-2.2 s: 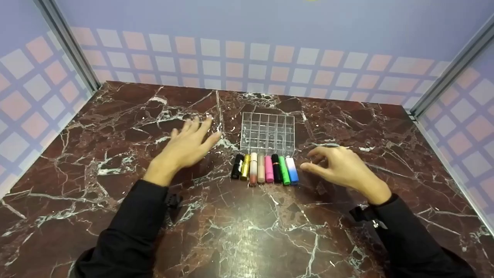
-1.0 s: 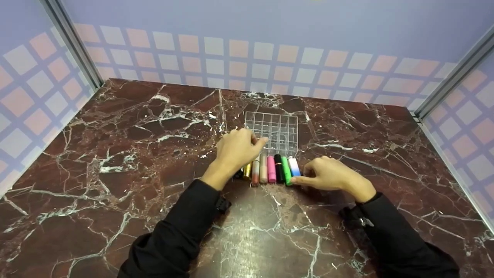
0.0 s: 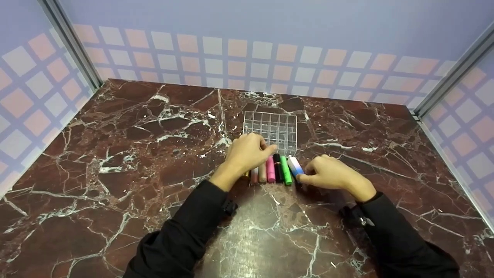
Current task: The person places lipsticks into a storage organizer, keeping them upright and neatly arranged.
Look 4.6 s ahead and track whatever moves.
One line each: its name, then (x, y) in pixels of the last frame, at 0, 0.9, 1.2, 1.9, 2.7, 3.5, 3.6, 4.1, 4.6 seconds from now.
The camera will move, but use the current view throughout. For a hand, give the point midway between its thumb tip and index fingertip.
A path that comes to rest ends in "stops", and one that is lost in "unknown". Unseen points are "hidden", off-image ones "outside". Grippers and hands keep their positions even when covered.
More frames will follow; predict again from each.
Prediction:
blue and pale pink gradient lipstick: (296, 168) (294, 147) (294, 144) (288, 139) (292, 132) (293, 121) (294, 121) (295, 122) (295, 125)
left hand: (270, 147) (283, 139) (285, 135) (283, 125) (288, 118) (293, 108) (294, 109) (296, 111) (294, 114)
right hand: (301, 179) (299, 160) (296, 156) (288, 148) (293, 138) (294, 133) stops

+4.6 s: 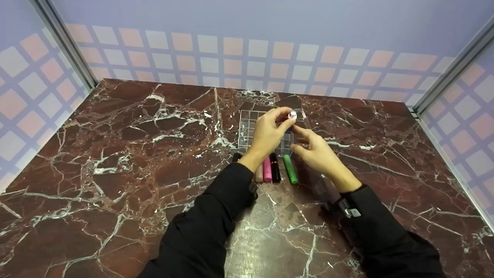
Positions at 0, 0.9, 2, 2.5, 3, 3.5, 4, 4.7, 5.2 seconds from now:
left hand: (291, 113) (289, 114) (288, 116) (286, 116) (286, 116) (281, 127) (284, 138) (285, 146) (286, 149)
right hand: (289, 132) (288, 134) (287, 134) (288, 135) (290, 134) (291, 144) (289, 171) (292, 178) (291, 180)

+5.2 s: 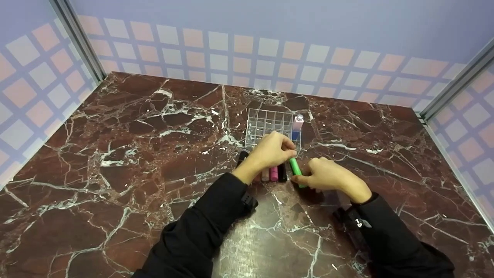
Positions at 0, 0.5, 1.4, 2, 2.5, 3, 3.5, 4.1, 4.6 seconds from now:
green lipstick: (296, 171) (297, 168) (299, 162) (299, 154) (300, 153) (300, 151) (300, 151) (299, 152) (297, 147)
left hand: (293, 149) (293, 148) (294, 147) (296, 140) (298, 139) stops
right hand: (298, 180) (298, 179) (300, 171) (300, 163) (300, 162) stops

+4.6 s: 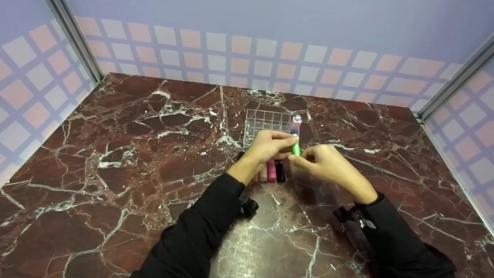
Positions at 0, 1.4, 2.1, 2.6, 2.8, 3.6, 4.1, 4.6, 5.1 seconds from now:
green lipstick: (296, 148) (289, 130) (288, 123) (288, 117) (288, 118) (288, 122) (287, 125) stops
left hand: (294, 136) (285, 113) (284, 107) (287, 102) (288, 103) (290, 110) (288, 114) stops
right hand: (295, 161) (289, 142) (287, 141) (287, 151) stops

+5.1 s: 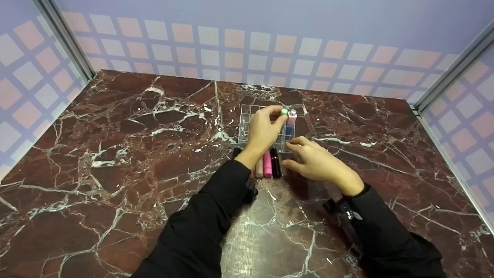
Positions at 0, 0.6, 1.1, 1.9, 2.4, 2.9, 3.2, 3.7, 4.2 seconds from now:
left hand: (283, 110) (283, 110) (282, 112) (285, 123) (280, 126) (282, 135) (283, 141) stops
right hand: (282, 149) (282, 149) (281, 149) (282, 150) (281, 166) (279, 179) (279, 179) (279, 176) (280, 175)

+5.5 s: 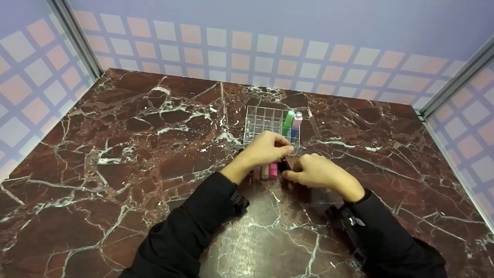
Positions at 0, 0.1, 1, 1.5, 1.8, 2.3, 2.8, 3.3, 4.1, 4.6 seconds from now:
black lipstick with thin metallic band: (283, 165) (283, 164) (286, 158) (290, 150) (289, 147) (291, 142) (290, 136) stops
left hand: (290, 145) (289, 143) (287, 146) (284, 143) (284, 136) (284, 125) (287, 119) stops
right hand: (290, 176) (291, 175) (298, 166) (301, 158) (297, 158) (294, 156) (291, 152) (288, 150) stops

